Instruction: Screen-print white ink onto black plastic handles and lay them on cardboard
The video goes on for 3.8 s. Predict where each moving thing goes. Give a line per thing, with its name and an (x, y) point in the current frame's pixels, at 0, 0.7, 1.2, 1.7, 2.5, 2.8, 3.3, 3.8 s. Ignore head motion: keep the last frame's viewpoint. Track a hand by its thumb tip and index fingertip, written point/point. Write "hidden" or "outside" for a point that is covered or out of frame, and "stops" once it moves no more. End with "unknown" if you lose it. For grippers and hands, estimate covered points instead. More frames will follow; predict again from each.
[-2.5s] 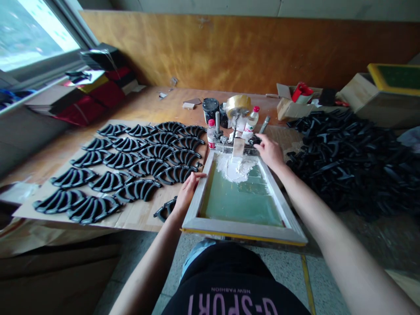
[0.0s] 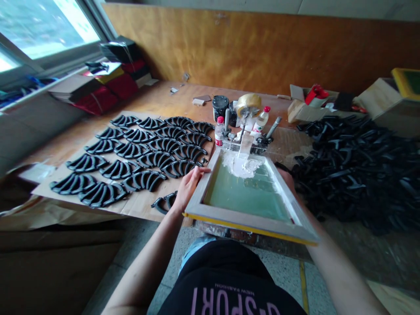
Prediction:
screen-printing frame with green mesh: (245, 190) (238, 196) (238, 198) (277, 155) (257, 147) stops
small ink squeegee: (246, 145) (242, 182) (240, 164) (246, 134) stops
black plastic handle: hidden hidden hidden (240, 179) (147, 220) (150, 210) (150, 203) (150, 203)
cardboard sheet with rows of black handles: (135, 164) (135, 164) (135, 164) (135, 164) (135, 164) (135, 164) (135, 161) (146, 160)
left hand: (200, 169)/(209, 173) (210, 190)/(208, 183) (210, 187)/(208, 182) (204, 143)/(212, 146) (153, 216)/(159, 224) (157, 209)/(161, 219) (154, 209)/(158, 218) (150, 229)/(155, 238)
right hand: (275, 169)/(273, 165) (246, 182)/(242, 184) (240, 170)/(238, 164) unknown

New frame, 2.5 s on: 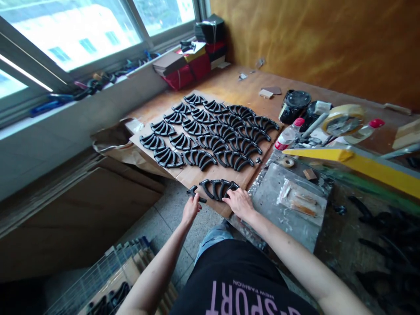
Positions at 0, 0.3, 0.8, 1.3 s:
black plastic handle: (195, 194) (198, 186) (198, 180) (198, 180)
left hand: (199, 193)/(201, 201) (202, 188)/(202, 198) (200, 186)/(201, 196) (193, 202)/(194, 210)
right hand: (223, 199)/(228, 197) (219, 195)/(225, 193) (229, 184)/(230, 182) (244, 172)/(248, 169)

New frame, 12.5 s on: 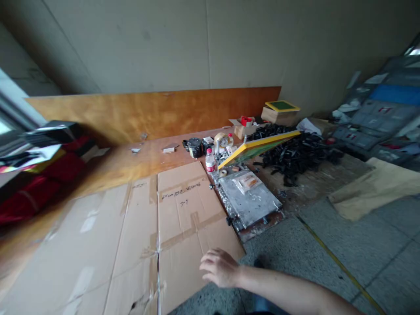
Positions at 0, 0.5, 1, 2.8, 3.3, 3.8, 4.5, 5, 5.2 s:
screen-printing frame with green mesh: (259, 149) (259, 149) (259, 149) (259, 149) (259, 149) (259, 149) (259, 149) (261, 176) (254, 184)
small ink squeegee: hidden (236, 153) (236, 153) (236, 153) (236, 153) (236, 153) (236, 153) (236, 153) (239, 162)
taped cardboard sheet with writing: (131, 241) (171, 215) stops
pile of black plastic handles: (292, 151) (292, 151) (300, 149) (291, 134) stops
right hand: (202, 280)/(202, 272) (312, 164)/(310, 166) (321, 154)/(322, 158) unknown

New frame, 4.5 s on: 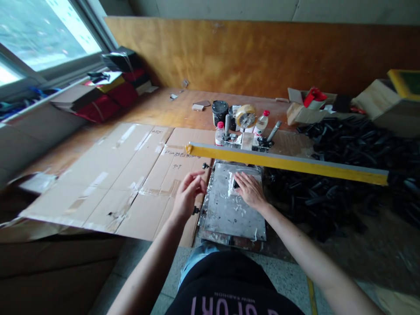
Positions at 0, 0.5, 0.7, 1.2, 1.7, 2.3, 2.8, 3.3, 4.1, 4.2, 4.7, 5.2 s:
screen-printing frame with green mesh: (282, 164) (243, 201) (241, 200) (241, 200) (240, 201) (272, 167) (242, 158) (242, 158) (252, 188) (246, 195) (240, 199) (241, 199)
small ink squeegee: (247, 142) (247, 142) (244, 159) (240, 183) (242, 182) (253, 145) (253, 145) (253, 145) (253, 145) (253, 145) (242, 179) (243, 185)
black plastic handle: (237, 182) hidden hidden hidden hidden (244, 183) (218, 190) (185, 199) stops
left hand: (200, 178)/(203, 177) (210, 188)/(212, 185) (213, 196)/(209, 186) (213, 195)/(211, 188) (213, 195)/(210, 188) (212, 160)/(218, 159) unknown
right hand: (236, 190)/(233, 178) (272, 166)/(273, 156) (245, 165)/(245, 155) (246, 185)/(243, 188) (241, 185)/(240, 184) (249, 187)/(249, 181) (287, 198)/(288, 198) (248, 188)/(246, 181) unknown

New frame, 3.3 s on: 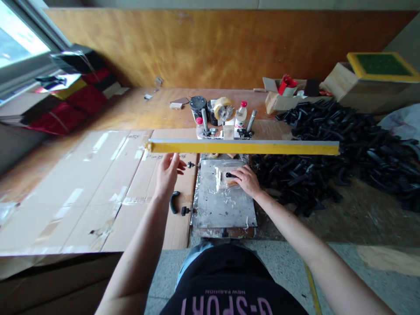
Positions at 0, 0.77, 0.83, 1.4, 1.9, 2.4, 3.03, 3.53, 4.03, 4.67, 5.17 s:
screen-printing frame with green mesh: (243, 148) (237, 179) (232, 186) (229, 191) (228, 191) (250, 149) (238, 146) (238, 146) (230, 182) (227, 191) (227, 191)
small ink squeegee: (228, 132) (228, 132) (228, 132) (221, 171) (222, 176) (226, 134) (226, 134) (226, 134) (226, 134) (222, 177) (220, 164)
black plastic handle: (232, 176) hidden hidden hidden hidden (231, 177) (160, 198) (160, 202) stops
left hand: (177, 157)/(181, 159) (184, 163)/(192, 164) (186, 172)/(195, 174) (200, 191)/(198, 185) (199, 190)/(198, 184) (179, 149)/(189, 148) (170, 197)/(171, 208) (171, 167)/(174, 173) (180, 166)/(193, 166) (201, 193)/(199, 186) (199, 190)/(197, 183)

